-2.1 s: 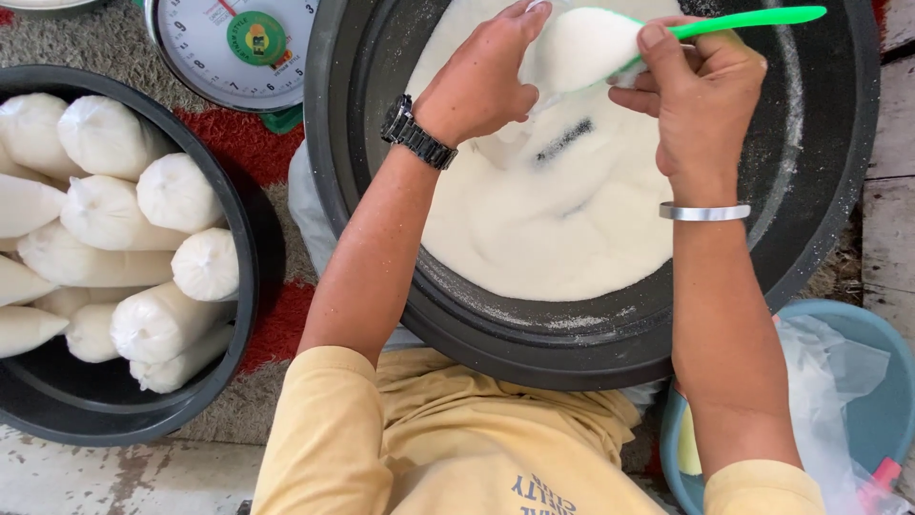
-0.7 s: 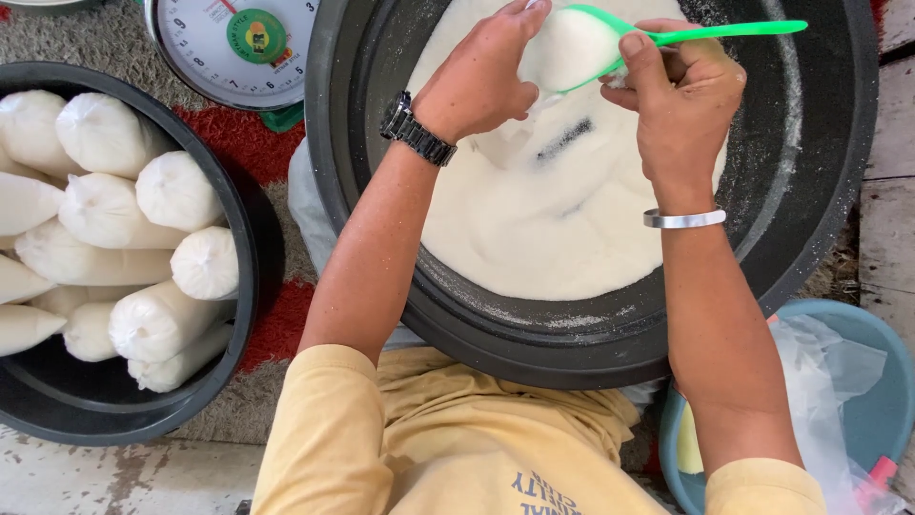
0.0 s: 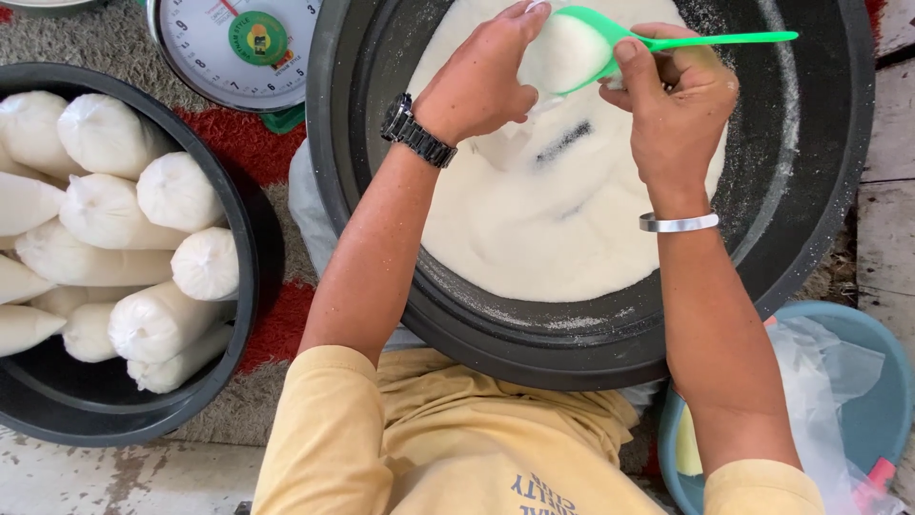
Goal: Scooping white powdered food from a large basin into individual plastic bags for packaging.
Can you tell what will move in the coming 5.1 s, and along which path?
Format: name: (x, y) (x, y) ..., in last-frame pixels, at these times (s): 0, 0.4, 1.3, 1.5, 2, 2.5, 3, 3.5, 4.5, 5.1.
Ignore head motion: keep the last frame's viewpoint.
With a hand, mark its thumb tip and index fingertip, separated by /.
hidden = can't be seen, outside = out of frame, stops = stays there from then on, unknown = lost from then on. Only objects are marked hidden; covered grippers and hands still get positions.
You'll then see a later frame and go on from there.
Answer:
green plastic scoop: (606, 43) (611, 43) (604, 44) (598, 44) (682, 27) (629, 125) (549, 172) (512, 204) (637, 45) (619, 45)
clear plastic bag: (523, 117) (524, 120) (529, 115) (529, 112) (538, 93) (535, 101) (527, 119) stops
left hand: (516, 97)/(542, 7) (518, 101)/(538, 9) (516, 97)/(543, 5) (515, 96)/(539, 6) (519, 98)/(535, 7) (517, 104)/(531, 49) (515, 105)/(519, 69) (523, 104)/(522, 78) (518, 96)/(539, 4) (518, 96)/(541, 4)
right hand: (626, 46)/(633, 31) (631, 45)/(638, 31) (613, 53)/(630, 29) (608, 55)/(625, 31) (717, 19)/(723, 7) (644, 107)/(645, 106) (560, 158)/(557, 159) (503, 220)/(503, 222) (675, 32)/(671, 27) (646, 37)/(644, 33)

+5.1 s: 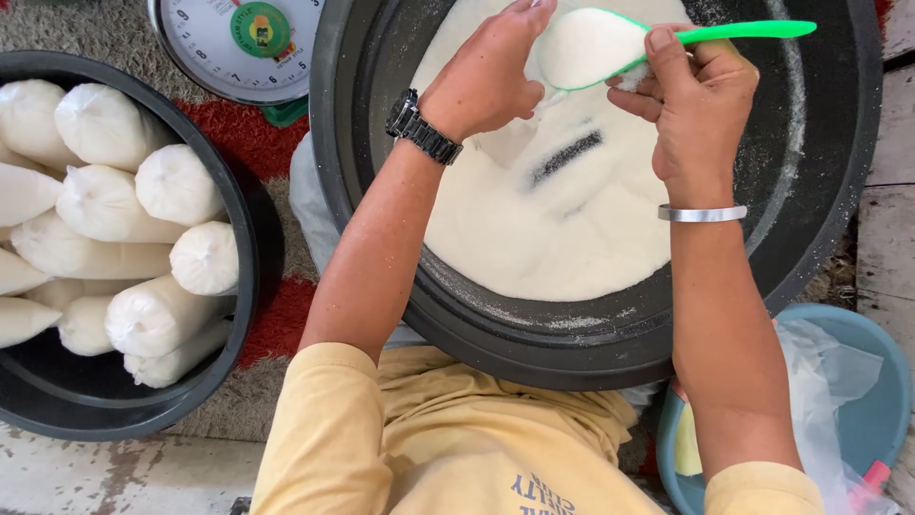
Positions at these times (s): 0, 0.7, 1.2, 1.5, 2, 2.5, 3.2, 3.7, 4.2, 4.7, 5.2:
green plastic scoop: (629, 43) (622, 43) (616, 43) (624, 43) (617, 43) (622, 42) (614, 43) (619, 41) (577, 146) (581, 121) (612, 110)
clear plastic bag: (532, 114) (529, 115) (529, 115) (531, 114) (532, 113) (530, 117) (530, 116) (540, 98) (558, 87) (561, 64) (538, 72)
left hand: (525, 93)/outside (525, 94)/outside (523, 95)/outside (526, 93)/outside (525, 92)/(552, 0) (524, 96)/(547, 1) (523, 96)/(546, 2) (522, 97)/outside (535, 99)/(561, 39) (535, 78)/outside (511, 79)/(526, 22)
right hand: (657, 35)/(655, 31) (646, 37)/(647, 30) (636, 40)/(642, 29) (651, 38)/(650, 30) (638, 43)/(645, 28) (646, 40)/(647, 29) (635, 47)/(642, 28) (630, 55)/(643, 28) (580, 139)/(563, 64) (599, 122)/(595, 96) (627, 97)/(628, 88)

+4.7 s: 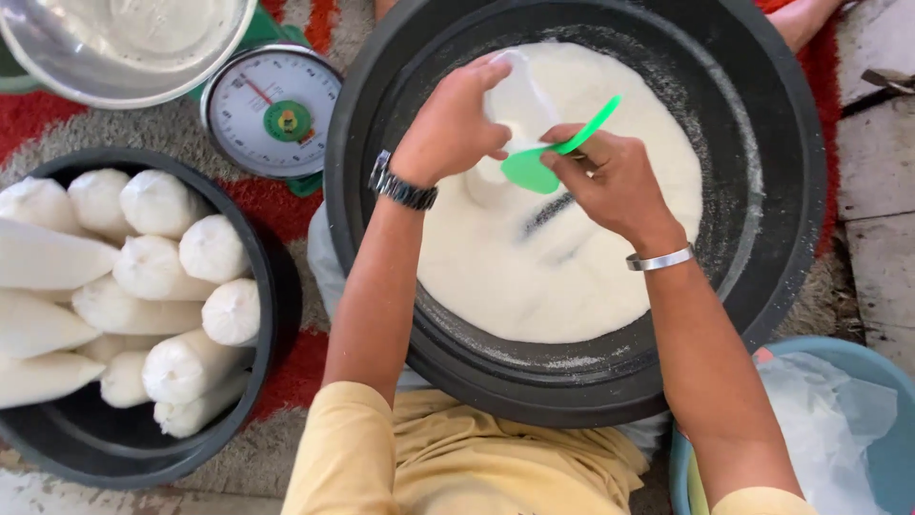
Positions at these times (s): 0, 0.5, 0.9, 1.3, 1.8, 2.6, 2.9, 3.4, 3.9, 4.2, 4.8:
green plastic scoop: (538, 164) (579, 151) (529, 196) (498, 220) (611, 142) (594, 71) (582, 77) (584, 78) (586, 80) (576, 83) (575, 82)
clear plastic bag: (515, 120) (500, 128) (508, 131) (508, 133) (513, 120) (507, 132) (506, 144) stops
left hand: (494, 133)/(512, 69) (478, 135)/(485, 89) (487, 125)/(486, 107) (488, 131)/(502, 69) (489, 129)/(501, 57) stops
right hand: (553, 164)/(546, 144) (591, 139)/(591, 131) (538, 186)/(536, 182) (494, 222)/(493, 223) (635, 119)/(628, 107) (627, 58)/(625, 49) (606, 66)/(607, 54) (608, 63)/(611, 52) (613, 64)/(615, 55) (598, 70)/(601, 60) (597, 73)/(601, 61)

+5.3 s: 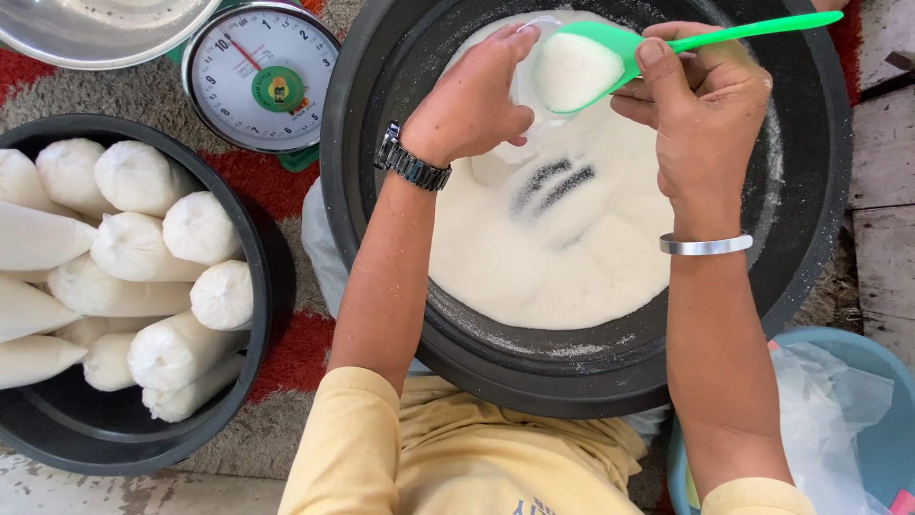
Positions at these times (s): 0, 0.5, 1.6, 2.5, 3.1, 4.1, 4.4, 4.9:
green plastic scoop: (619, 57) (616, 55) (610, 54) (611, 148) (499, 223) (648, 98) (653, 53) (610, 61)
clear plastic bag: (535, 129) (533, 127) (534, 121) (537, 121) (535, 122) (530, 108) (529, 114) (524, 126)
left hand: (514, 118)/(535, 29) (512, 119)/(531, 30) (513, 117)/(536, 27) (513, 124)/(539, 62) (510, 122)/(513, 91) (506, 117)/(522, 28) (510, 118)/(523, 27) (508, 112)/(529, 27)
right hand: (643, 46)/(651, 35) (642, 48)/(653, 31) (627, 54)/(641, 30) (629, 135)/(628, 128) (493, 237)/(491, 241) (692, 72)/(682, 61) (702, 39)/(697, 33) (633, 54)/(640, 42)

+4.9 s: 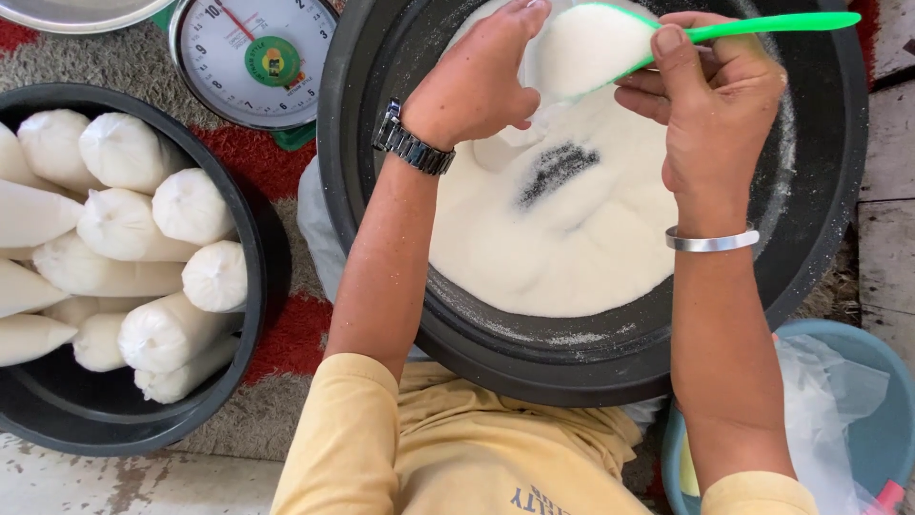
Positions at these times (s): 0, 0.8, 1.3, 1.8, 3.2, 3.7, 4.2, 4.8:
green plastic scoop: (635, 43) (638, 45) (629, 47) (629, 44) (627, 43) (623, 44) (691, 18) (682, 152)
clear plastic bag: (538, 112) (537, 115) (538, 115) (540, 112) (540, 108) (539, 107) (539, 93) (541, 97)
right hand: (661, 36)/(668, 23) (665, 37)/(668, 25) (652, 40)/(664, 23) (654, 41)/(662, 24) (646, 45)/(660, 22) (647, 46)/(662, 23) (736, 20)/outside (694, 139)/(700, 133)

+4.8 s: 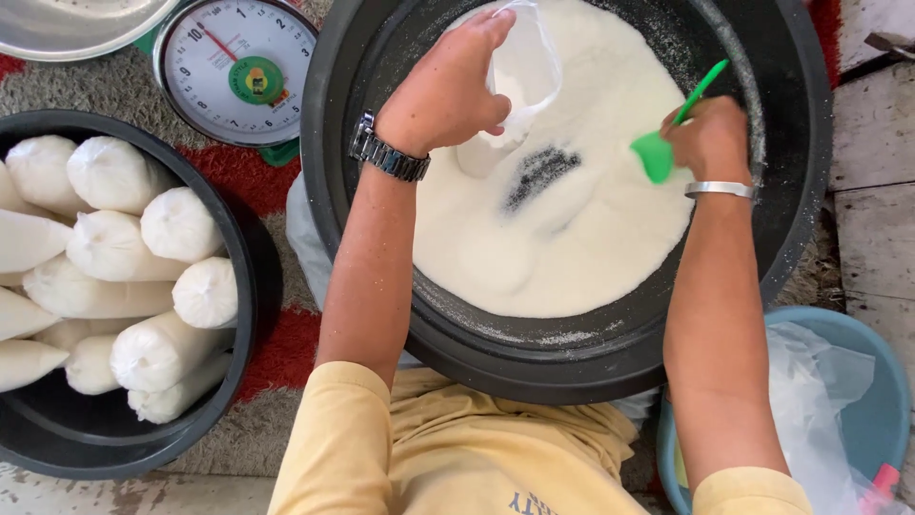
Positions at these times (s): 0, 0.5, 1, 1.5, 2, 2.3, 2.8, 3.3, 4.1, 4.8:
green plastic scoop: (661, 146) (542, 214) (515, 218) (578, 166) (654, 43) (629, 37) (608, 43) (608, 43) (600, 46) (599, 45)
right hand: (671, 133)/(677, 127) (540, 211)/(540, 211) (516, 220)/(512, 223) (603, 146)/(590, 135) (710, 29)/(702, 21) (674, 27)/(668, 19) (635, 35)/(636, 29) (631, 38)/(637, 24) (623, 44)/(634, 27) (620, 46)/(631, 29)

